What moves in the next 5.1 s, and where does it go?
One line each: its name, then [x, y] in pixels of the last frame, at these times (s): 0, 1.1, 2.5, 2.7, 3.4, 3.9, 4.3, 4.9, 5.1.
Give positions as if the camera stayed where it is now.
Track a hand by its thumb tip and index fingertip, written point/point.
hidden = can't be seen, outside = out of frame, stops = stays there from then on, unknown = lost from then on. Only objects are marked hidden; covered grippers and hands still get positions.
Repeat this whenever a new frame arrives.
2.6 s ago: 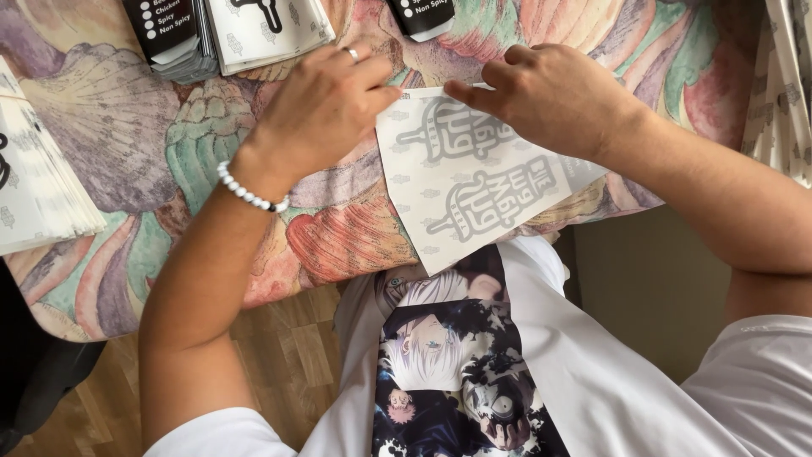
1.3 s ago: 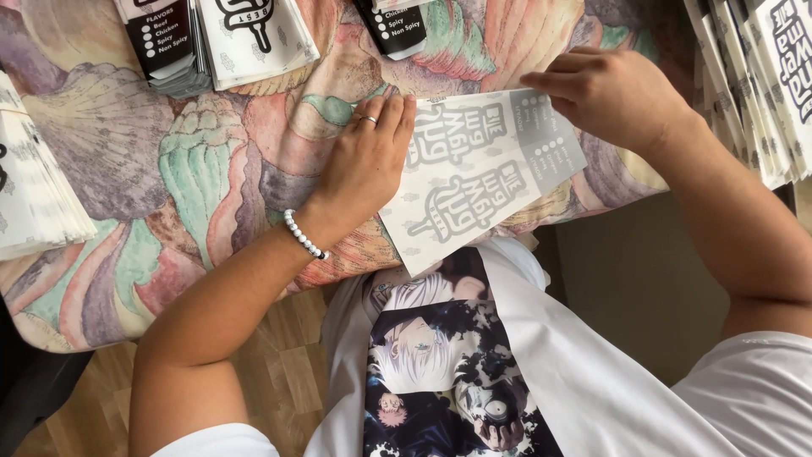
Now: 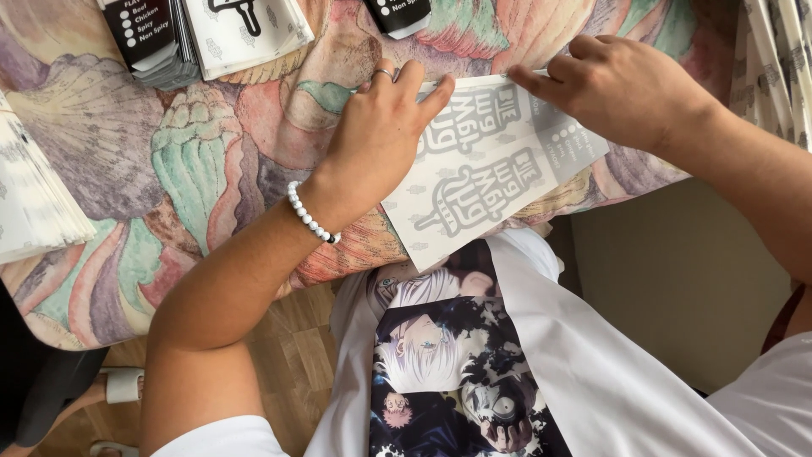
printed shawarma paper wrapper: [485, 163] [481, 162] [482, 159] [479, 157] [481, 159] [500, 38] [509, 26] [508, 85] [498, 73]
left hand: [403, 114]/[451, 79] [404, 106]/[435, 77] [391, 116]/[416, 84] [390, 115]/[412, 83] [477, 126]/[477, 72] [446, 65]/[441, 32] [461, 140]/[447, 111] [391, 73]/[390, 50] [372, 62]/[376, 43]
right hand: [581, 80]/[511, 66] [472, 109]/[454, 84] [446, 97]/[446, 97] [448, 90]/[449, 93] [588, 78]/[574, 54] [576, 94]/outside [609, 2]/[602, 11] [490, 25]/[496, 20] [479, 19]/[487, 11]

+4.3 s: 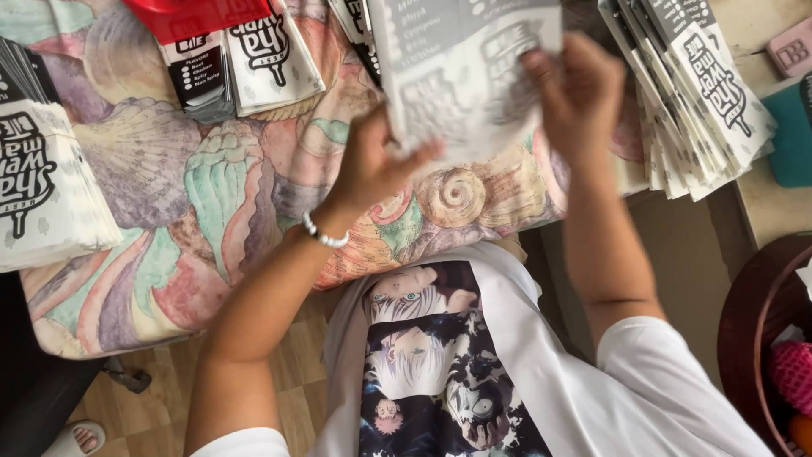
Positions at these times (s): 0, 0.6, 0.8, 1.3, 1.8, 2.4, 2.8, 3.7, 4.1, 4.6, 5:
printed shawarma paper wrapper: [467, 70] [473, 122] [466, 117] [462, 110] [480, 132] [474, 137] stops
left hand: [439, 143]/[428, 128] [385, 111]/[386, 94] [371, 106]/[375, 92] [364, 106]/[369, 100] [380, 155]/[388, 155] [385, 171]/[389, 168] [387, 172]/[389, 170] [388, 166]/[397, 167] [389, 174]/[399, 165] [385, 168]/[397, 168] [379, 171]/[396, 168]
right hand: [530, 56]/[528, 64] [457, 83]/[461, 80] [450, 81]/[455, 77] [452, 158]/[453, 158] [446, 183]/[442, 175] [434, 168]/[434, 170] [444, 174]/[444, 173] [466, 170]/[470, 175] [502, 171]/[488, 165] stops

